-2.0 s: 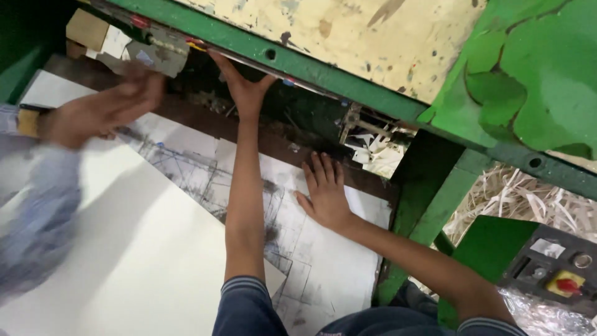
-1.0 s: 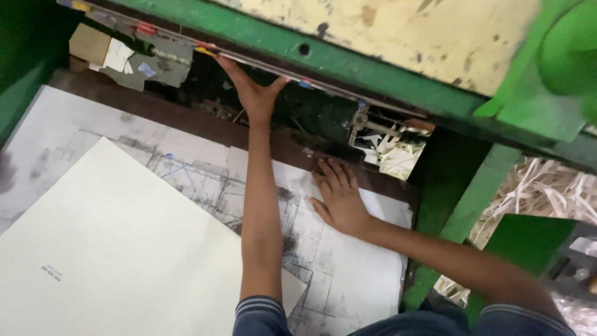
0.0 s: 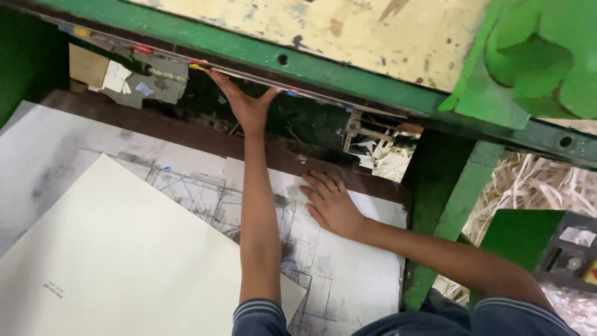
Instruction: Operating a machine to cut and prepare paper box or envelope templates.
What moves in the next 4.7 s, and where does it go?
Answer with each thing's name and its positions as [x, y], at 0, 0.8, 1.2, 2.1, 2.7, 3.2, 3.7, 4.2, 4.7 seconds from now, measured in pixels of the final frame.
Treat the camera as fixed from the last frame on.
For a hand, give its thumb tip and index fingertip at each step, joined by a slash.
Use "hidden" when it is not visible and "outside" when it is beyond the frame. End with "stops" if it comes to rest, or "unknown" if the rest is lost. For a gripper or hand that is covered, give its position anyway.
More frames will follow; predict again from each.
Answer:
left hand: [277, 87]/[216, 75] [272, 86]/[215, 72] [269, 86]/[226, 74] [223, 108]/[233, 94] [202, 67]/[241, 58] [201, 57]/[237, 41] [215, 65]/[244, 51] [197, 68]/[191, 39] [269, 79]/[203, 67]
right hand: [308, 206]/[304, 186] [309, 206]/[305, 186] [310, 207]/[305, 186] [312, 210]/[308, 188] [311, 205]/[308, 184] [310, 205]/[306, 183] [312, 203]/[308, 183] [308, 201]/[304, 181] [319, 218]/[318, 194]

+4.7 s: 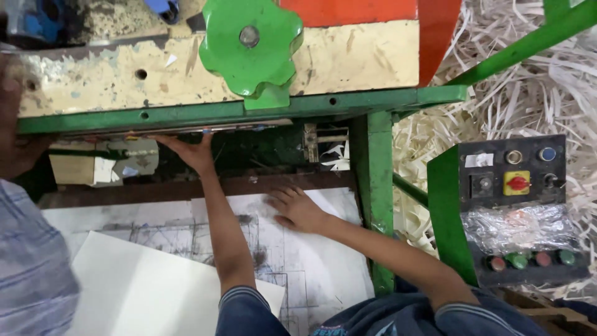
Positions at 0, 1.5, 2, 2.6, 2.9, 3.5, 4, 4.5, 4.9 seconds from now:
right hand: [279, 221]/[271, 201] [350, 183]/[363, 155] [354, 179]/[373, 150] [395, 123]/[405, 117] [395, 122]/[403, 117] [383, 139]/[400, 126] [376, 162]/[384, 151] stops

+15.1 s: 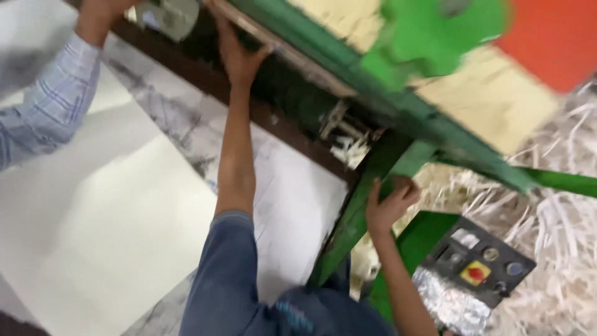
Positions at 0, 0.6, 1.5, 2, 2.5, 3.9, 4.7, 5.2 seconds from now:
left hand: [271, 57]/[219, 28] [332, 242]/[329, 234] outside outside/[474, 331] outside outside outside outside
right hand: [378, 184]/[397, 184] [379, 212]/[402, 203] outside outside outside outside outside outside

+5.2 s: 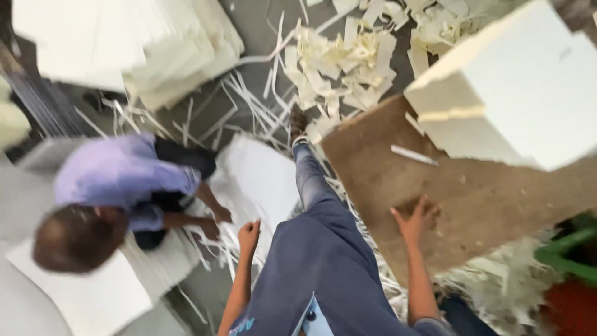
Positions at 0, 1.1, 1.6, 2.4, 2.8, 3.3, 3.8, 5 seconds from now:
left hand: [258, 218]/[258, 230] outside outside outside [291, 4]/outside [302, 8]/[306, 3] outside [214, 61]/[220, 70]
right hand: [393, 210]/[428, 194] [302, 100]/[311, 111] [276, 77]/[272, 85] [255, 46]/[249, 55] [258, 58]/[249, 56] [253, 25]/[249, 25] outside [255, 89]/[251, 89]

